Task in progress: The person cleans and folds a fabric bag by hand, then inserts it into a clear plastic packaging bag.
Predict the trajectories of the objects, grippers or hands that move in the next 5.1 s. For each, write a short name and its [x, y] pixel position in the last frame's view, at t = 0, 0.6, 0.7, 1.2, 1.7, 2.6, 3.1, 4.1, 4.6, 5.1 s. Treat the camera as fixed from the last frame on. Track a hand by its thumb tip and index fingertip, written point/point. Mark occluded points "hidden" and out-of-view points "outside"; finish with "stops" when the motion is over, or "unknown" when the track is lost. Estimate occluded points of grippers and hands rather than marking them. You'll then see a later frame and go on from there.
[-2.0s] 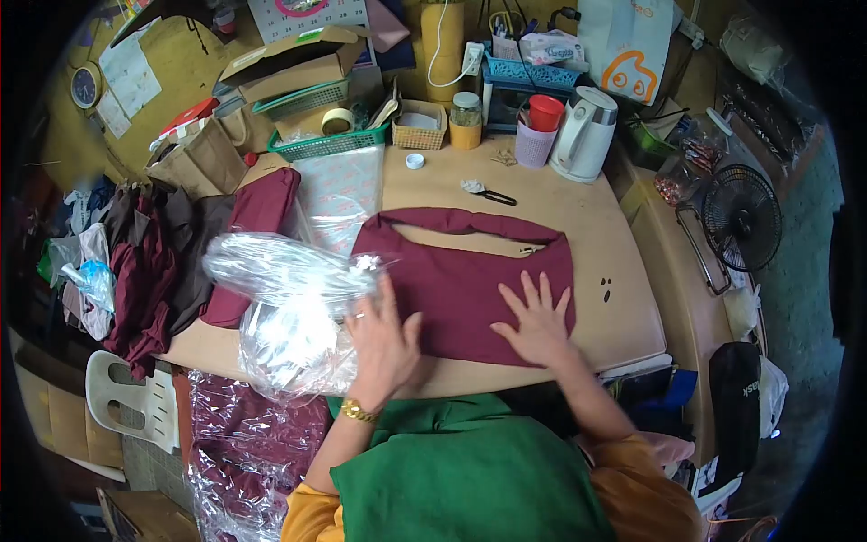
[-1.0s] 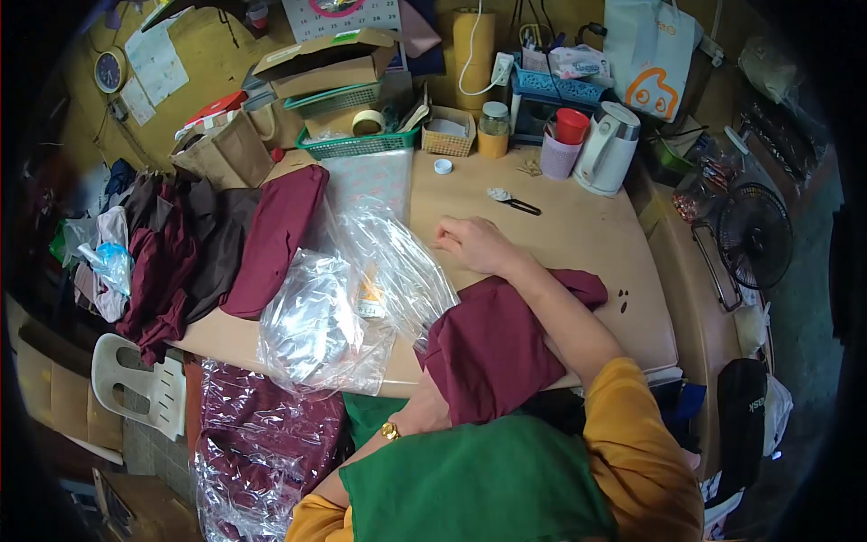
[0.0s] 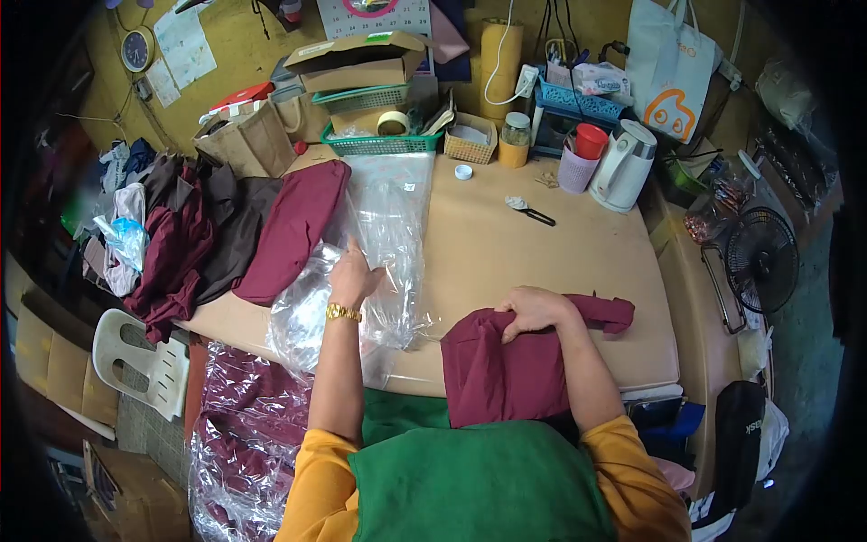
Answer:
maroon fabric shoulder bag: [512, 359] [532, 264] [515, 291] [542, 320] [613, 286] [606, 293] [606, 281] [502, 297] [546, 316] [491, 324]
clear plastic packaging bag: [386, 271] [440, 312] [441, 286] [437, 269] [489, 290] [473, 281] [482, 295] [498, 294] [541, 302] [497, 309]
left hand: [365, 255]/[355, 241] [453, 230]/[461, 218] [447, 222]/[453, 220] [423, 253]/[410, 234] [497, 340]/[498, 300] [460, 304]/[472, 303] [494, 340]/[466, 303] [440, 328]/[438, 308] [470, 373]/[508, 326] [499, 428]/[546, 393]
right hand: [507, 343]/[505, 325] [575, 294]/[588, 296] [534, 303]/[550, 303] [557, 305]/[574, 297] [649, 297]/[666, 316] [638, 304]/[649, 315] [643, 311]/[656, 309] [520, 267]/[541, 251] [476, 322]/[477, 290] [486, 283]/[497, 257]

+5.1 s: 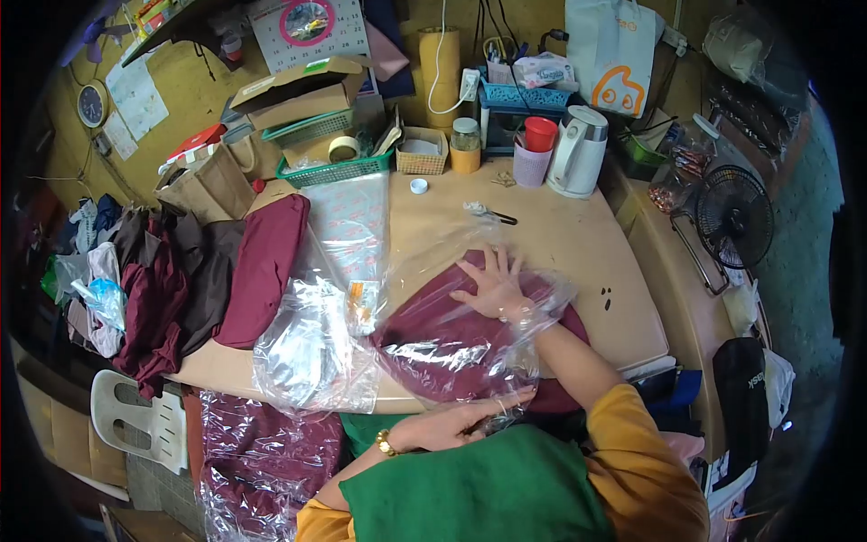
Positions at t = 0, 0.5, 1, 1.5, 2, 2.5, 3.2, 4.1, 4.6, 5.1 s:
maroon fabric shoulder bag: [467, 332] [463, 318] [480, 300] [493, 290] [477, 312] [472, 301] [469, 297] [414, 326] [420, 323] [412, 320]
clear plastic packaging bag: [467, 318] [465, 311] [480, 318] [496, 309] [485, 315] [486, 306] [483, 304] [441, 318] [459, 316] [442, 318]
left hand: [488, 434]/[527, 393] [527, 374]/[546, 343] [442, 388]/[460, 352] [515, 413]/[523, 404] [404, 334]/[361, 315] [398, 357]/[376, 335] [390, 297]/[397, 296] [378, 317]/[352, 286] [448, 320]/[420, 286] [538, 303]/[507, 270]
right hand: [454, 294]/[461, 265] [446, 312]/[440, 275] [440, 322]/[427, 286] [433, 352]/[412, 323] [443, 287]/[451, 252] [436, 251]/[450, 220] [528, 336]/[521, 337] [481, 275]/[480, 246] [603, 267]/[596, 266] [522, 314]/[523, 308]

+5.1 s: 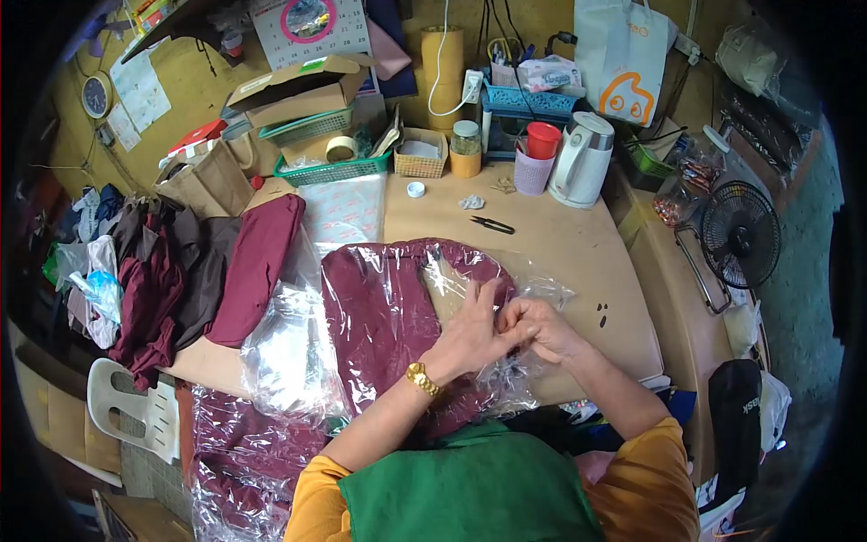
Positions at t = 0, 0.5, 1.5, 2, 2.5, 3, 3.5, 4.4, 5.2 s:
maroon fabric shoulder bag: [396, 332] [407, 339] [412, 341] [422, 344] [404, 328] [418, 335] [377, 331] [378, 337] [377, 340]
clear plastic packaging bag: [427, 332] [444, 340] [438, 338] [448, 341] [435, 329] [448, 335] [419, 327] [434, 337] [436, 338]
left hand: [525, 323]/[496, 286] [570, 340]/[570, 327] [358, 258]/[337, 255] [362, 258]/[345, 259] [427, 390]/[412, 344] [357, 324]/[337, 326] [308, 327]/[297, 330] [378, 346]/[350, 318] [465, 350]/[454, 313]
right hand: [510, 331]/[511, 326] [471, 326]/[461, 318] [386, 323]/[384, 279] [396, 322]/[390, 271] [440, 356]/[419, 309] [486, 362]/[485, 339] [601, 324]/[601, 335] [519, 319]/[511, 319] [558, 293]/[538, 291]

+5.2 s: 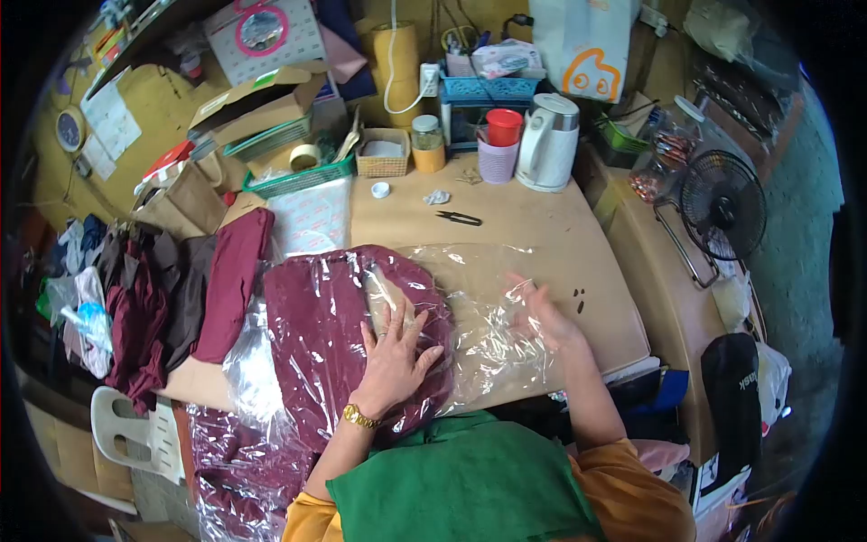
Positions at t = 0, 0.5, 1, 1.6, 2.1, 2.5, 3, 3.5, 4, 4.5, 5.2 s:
maroon fabric shoulder bag: [345, 346] [410, 318] [350, 213] [315, 359] [320, 371] [319, 378] [320, 373] [300, 387] [320, 363] [320, 357] [323, 356]
clear plastic packaging bag: [404, 339] [421, 285] [357, 181] [363, 346] [356, 353] [348, 348] [347, 336] [322, 342] [338, 360] [340, 354] [343, 353]
left hand: [432, 350]/[419, 313] [340, 364]/[313, 341] [369, 298]/[390, 286] [320, 356]/[293, 304] [275, 318]/[261, 315] [221, 306]/[213, 302] [224, 271]/[204, 270] [135, 254]/[156, 259] [423, 316]/[403, 264] [410, 347]/[423, 346] [415, 335]/[414, 326]
right hand: [526, 283]/[506, 283] [399, 68]/[389, 70] outside [458, 299]/[458, 304] [525, 343]/[527, 328] [524, 311]/[529, 299] [543, 255]/[545, 246] [552, 226]/[543, 232] [390, 311]/[389, 303] [419, 297]/[419, 287] [413, 306]/[418, 293]

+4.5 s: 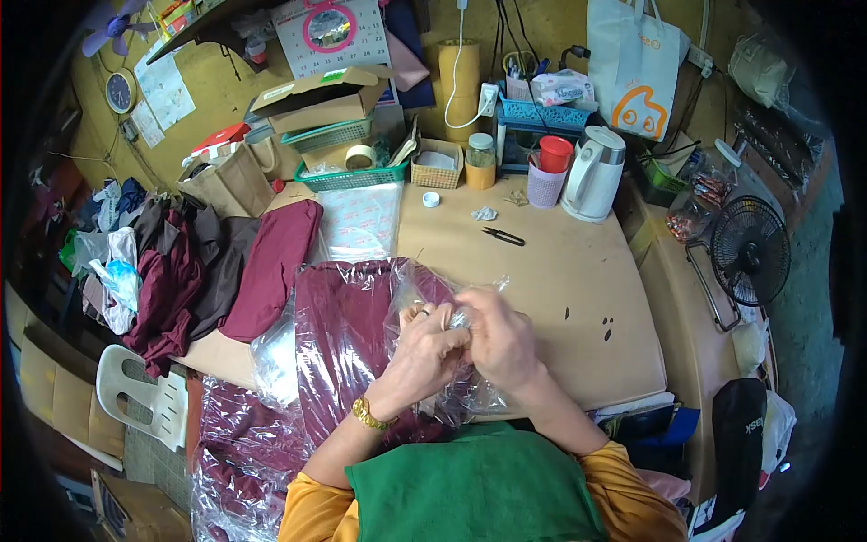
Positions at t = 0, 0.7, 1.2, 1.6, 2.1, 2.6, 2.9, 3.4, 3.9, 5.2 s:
maroon fabric shoulder bag: [366, 346] [365, 346] [366, 345] [366, 348] [366, 351] [367, 352] [367, 351] [367, 350] [370, 351] [393, 344]
clear plastic packaging bag: [386, 346] [385, 346] [383, 344] [383, 348] [381, 351] [383, 352] [382, 350] [383, 350] [385, 349] [411, 336]
left hand: [452, 348]/[465, 348] [456, 339]/[458, 329] [452, 358]/[447, 347] [464, 351]/[450, 326] [453, 343]/[455, 337] [460, 354]/[460, 340] [456, 356]/[457, 342] [461, 353]/[458, 335] [460, 343]/[458, 342] [410, 359]/[390, 331]
right hand: [470, 301]/[472, 292] [460, 310]/[464, 300] [453, 356]/[456, 347] [451, 349]/[444, 343] [470, 334]/[467, 331] [465, 334]/[472, 339] [466, 343]/[464, 338] [476, 346]/[474, 351] [488, 324]/[485, 331] [488, 323]/[487, 314]

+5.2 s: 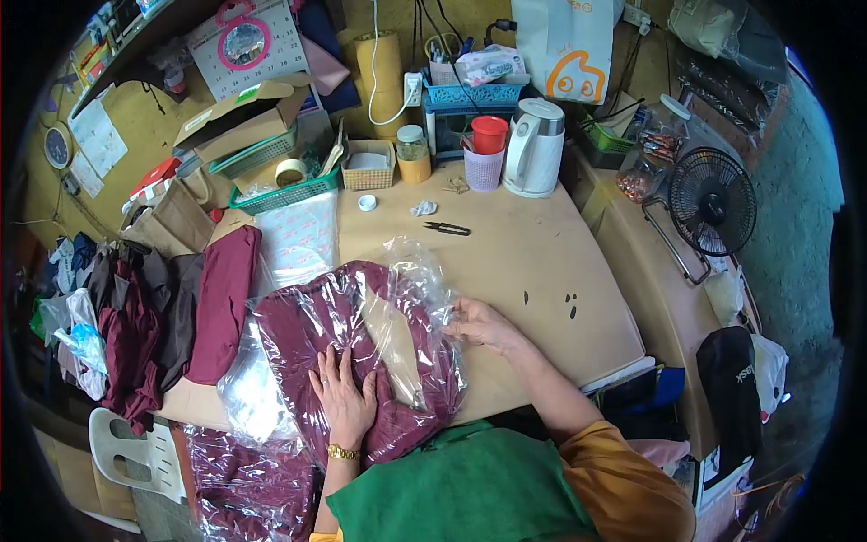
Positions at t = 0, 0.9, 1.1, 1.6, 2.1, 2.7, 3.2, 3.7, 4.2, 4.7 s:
maroon fabric shoulder bag: [349, 363] [347, 363] [349, 362] [349, 364] [358, 354] [436, 320] [424, 327] [432, 329] [438, 330] [427, 334]
clear plastic packaging bag: [366, 352] [381, 351] [375, 349] [393, 353] [379, 334] [391, 333] [364, 340] [365, 346] [369, 355] [369, 359]
left hand: [370, 375]/[345, 350] [370, 375]/[345, 350] [370, 375]/[345, 349] [369, 373]/[343, 348] [428, 249]/[438, 249] [267, 405]/[278, 391] [233, 369]/[225, 365] [224, 348]/[208, 346] [254, 363]/[217, 348] [281, 381]/[267, 359]
right hand: [443, 325]/[441, 314] [445, 293]/[452, 289] [464, 252]/[462, 248] [532, 259]/[540, 235] [523, 267]/[506, 251] [509, 321]/[527, 281] [436, 265]/[449, 261] unknown

